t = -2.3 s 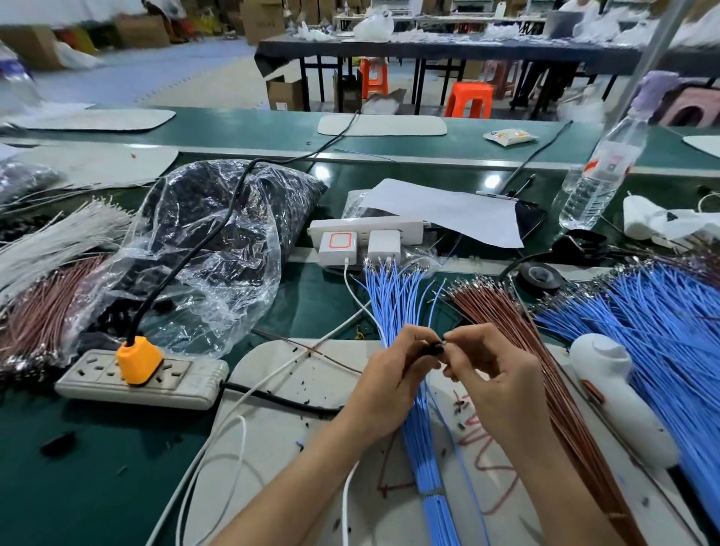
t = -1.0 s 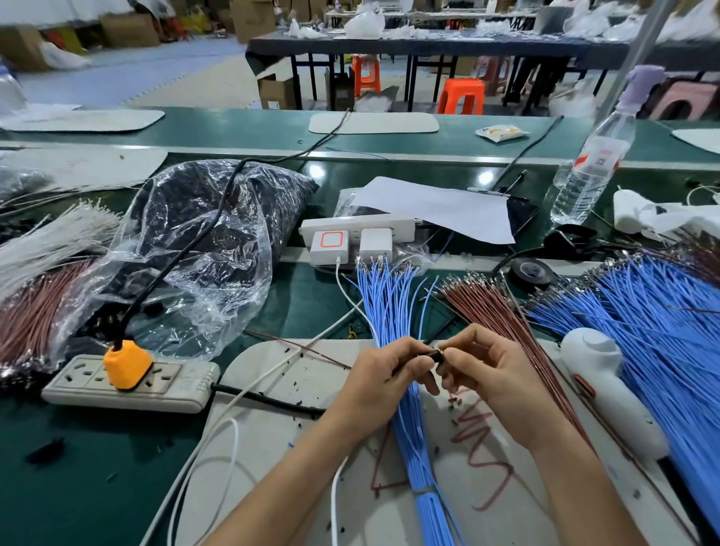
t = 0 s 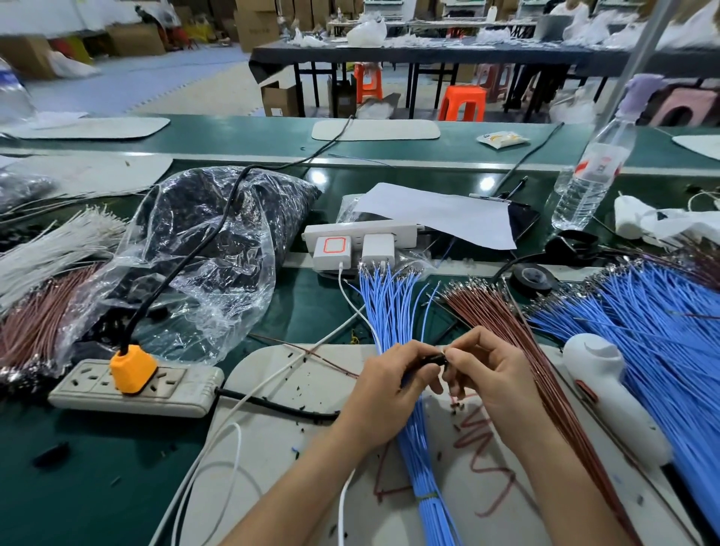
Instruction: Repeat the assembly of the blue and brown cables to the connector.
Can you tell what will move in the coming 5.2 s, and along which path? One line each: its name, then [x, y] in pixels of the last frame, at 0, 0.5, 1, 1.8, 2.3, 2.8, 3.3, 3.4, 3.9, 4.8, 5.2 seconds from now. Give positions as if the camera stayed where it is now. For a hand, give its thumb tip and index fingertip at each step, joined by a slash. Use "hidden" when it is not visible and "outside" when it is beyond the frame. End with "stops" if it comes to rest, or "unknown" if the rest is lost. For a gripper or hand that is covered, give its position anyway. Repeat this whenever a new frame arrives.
small black connector: [435, 359] [423, 354] [424, 349] [428, 353] [428, 351] [425, 349] [425, 354] [428, 355] stops
single blue wire: [428, 473] [427, 476] [447, 440] hidden hidden hidden hidden hidden hidden hidden hidden
single brown wire: [309, 352] [307, 357] [308, 333] stops
left hand: [434, 361]/[441, 352] [426, 357]/[427, 344] [427, 351]/[429, 334] [428, 358]/[429, 336] [432, 355]/[431, 339] [424, 355]/[409, 341] [415, 356]/[416, 347] [417, 356]/[418, 346] [420, 357]/[420, 349] [421, 360]/[424, 351] [424, 359]/[426, 352]
right hand: [445, 352]/[448, 359] [474, 340]/[477, 344] [416, 364]/[420, 350] [415, 360]/[420, 358] [416, 361]/[418, 360] [416, 354]/[423, 338] [416, 358]/[424, 346] [415, 359]/[423, 346] [418, 359]/[427, 355] [415, 358]/[430, 357] [415, 359]/[433, 361]

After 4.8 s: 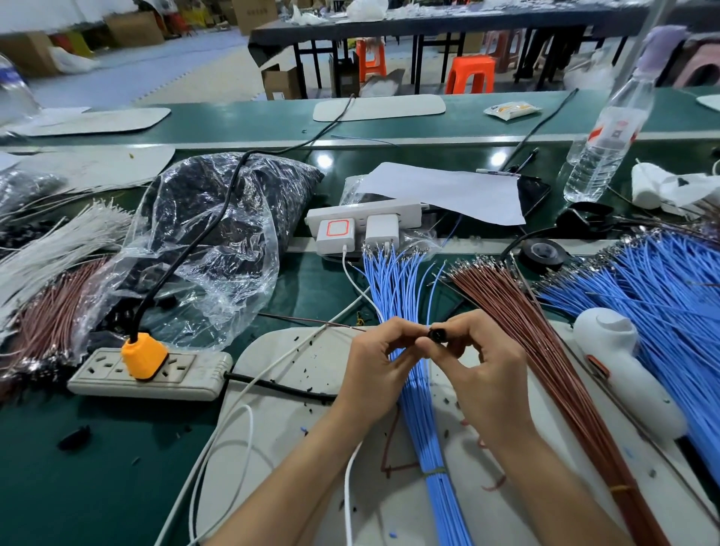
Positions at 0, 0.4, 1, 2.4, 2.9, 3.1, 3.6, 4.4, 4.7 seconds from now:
small black connector: [436, 335] [437, 336] [440, 336] [425, 333] [426, 339] [429, 340] [437, 342] [438, 349] [438, 355]
single blue wire: hidden hidden hidden hidden hidden [446, 373] [493, 457] [440, 464] [442, 467]
left hand: [427, 341]/[430, 331] [430, 339]/[432, 332] [424, 337]/[429, 322] [428, 339]/[431, 314] [432, 341]/[438, 319] [433, 340]/[436, 320] [445, 344]/[440, 335] [439, 348]/[436, 356] [438, 355]/[437, 361]
right hand: [420, 338]/[436, 337] [420, 340]/[439, 341] [423, 336]/[438, 336] [439, 332]/[437, 329] [431, 338]/[434, 338] [437, 331]/[436, 336] [446, 331]/[443, 340] [445, 343]/[443, 353] [442, 351]/[444, 361]

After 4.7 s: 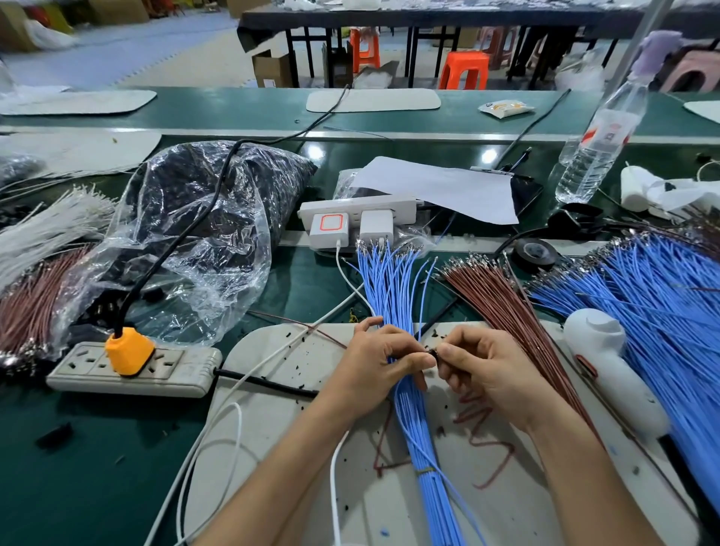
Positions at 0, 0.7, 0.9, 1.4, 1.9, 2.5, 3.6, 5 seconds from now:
small black connector: [431, 353] [425, 333] [426, 334] [427, 339] [432, 342] [434, 346] [436, 349] [431, 338]
left hand: [431, 353]/[429, 359] [420, 344]/[423, 329] [422, 345]/[424, 329] [424, 348]/[431, 329] [431, 353]/[438, 333] [432, 356]/[436, 337] [429, 350]/[433, 338] [425, 340]/[427, 339]
right hand: [435, 350]/[437, 359] [451, 328]/[449, 320] [451, 325]/[450, 327] [444, 330]/[448, 335] [442, 337]/[451, 339] [445, 338]/[455, 348] [445, 345]/[454, 349] [449, 334]/[448, 332]

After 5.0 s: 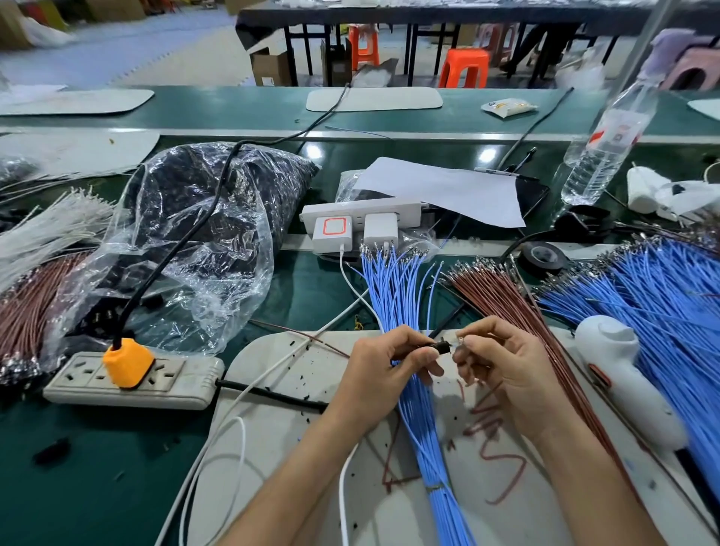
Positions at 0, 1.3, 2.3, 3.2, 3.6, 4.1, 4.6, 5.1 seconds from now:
small black connector: [440, 348] [441, 358] [471, 327] hidden hidden hidden hidden hidden
single blue wire: hidden hidden hidden hidden hidden [437, 335] [441, 306] [494, 290]
white charging cable: [342, 477] [342, 477] [342, 477] [282, 452] [282, 401] [284, 382] [278, 383] [266, 396]
left hand: [434, 350]/[436, 349] [433, 362]/[431, 363] [432, 350]/[441, 305] [310, 342]/[324, 337] [180, 306]/[181, 312] [173, 286]/[163, 279] [205, 279]/[208, 281] [194, 246]/[188, 259]
right hand: [459, 344]/[457, 341] [450, 362]/[440, 360] [482, 331]/[446, 321] [438, 303]/[450, 305] [406, 339]/[414, 348] [427, 333]/[430, 338] [434, 318]/[433, 318] [475, 294]/[457, 291]

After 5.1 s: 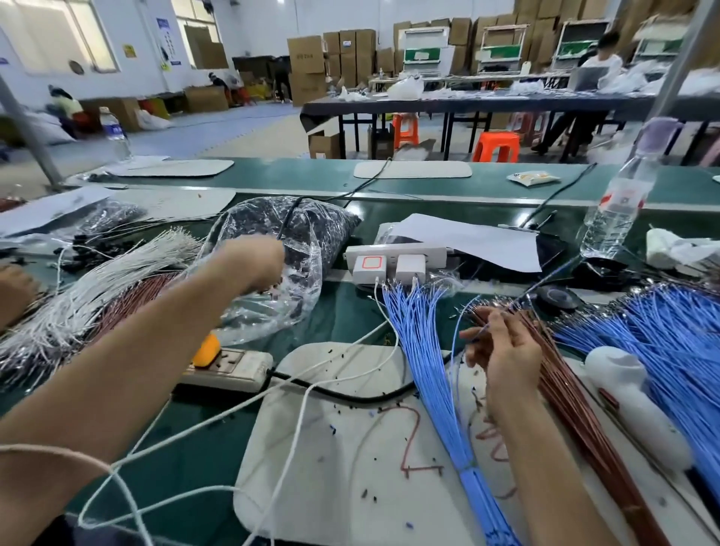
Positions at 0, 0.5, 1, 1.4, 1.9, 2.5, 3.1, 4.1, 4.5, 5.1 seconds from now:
single blue wire: [506, 312] [502, 307] [521, 313] [521, 329] [511, 324] [507, 325] [516, 338] [509, 349] [517, 334] [512, 343]
tied bundle of blue wires: [436, 394] [447, 423] [399, 436] [374, 412] [389, 384] stops
white charging cable: [307, 392] [355, 490] [318, 492] [318, 492] hidden hidden hidden hidden hidden hidden
left hand: [268, 263]/[262, 272] [453, 354]/[460, 356] [459, 425]/[409, 422] [429, 366]/[414, 372] [426, 358]/[422, 349] [418, 349]/[415, 334] [416, 349]/[426, 337] [419, 350]/[424, 342] [415, 339]/[422, 328] [427, 344]/[428, 331]
right hand: [490, 316]/[474, 311] [471, 324]/[458, 331] [498, 314]/[488, 316] [502, 321]/[484, 319] [479, 319]/[457, 321] [477, 319]/[452, 316] [492, 323]/[467, 333] [465, 322]/[435, 331] [449, 316]/[444, 337] [470, 317]/[434, 332]

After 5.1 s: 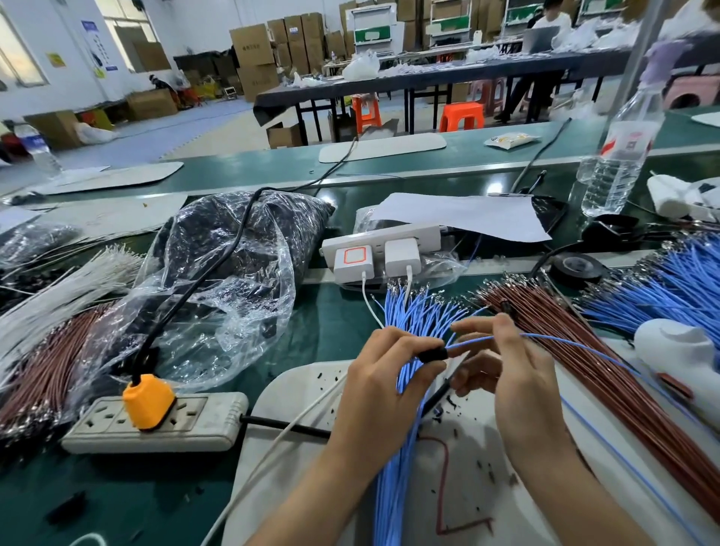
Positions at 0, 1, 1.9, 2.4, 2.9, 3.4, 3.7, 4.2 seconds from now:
small black connector: [507, 307] [507, 307] [507, 307] [507, 307] [507, 307] [507, 307] [507, 307] [444, 331]
single blue wire: [605, 442] [605, 442] [605, 442] [605, 442] [605, 442] [605, 442] [605, 442] [536, 420]
single brown wire: hidden hidden [556, 392] [556, 392] [556, 392] [556, 392] [556, 392] [540, 429]
small black connector: [433, 353] hidden [437, 354] [438, 353] [435, 351] [422, 351] [417, 344] [417, 343]
single blue wire: [557, 340] [478, 322] [346, 328] [345, 327] [346, 321] [341, 313] stops
left hand: [443, 355]/[440, 337] [337, 314]/[322, 284] [428, 354]/[433, 344] [425, 353]/[434, 342] [420, 355]/[434, 347] [436, 356]/[437, 336] [428, 350]/[434, 332] [430, 350]/[436, 332]
right hand: [493, 312]/[449, 337] [514, 301]/[509, 313] [425, 352]/[434, 345] [430, 353]/[432, 338] [430, 352]/[431, 335] [465, 324]/[465, 314] [535, 338]/[544, 340] [522, 345]/[525, 344]

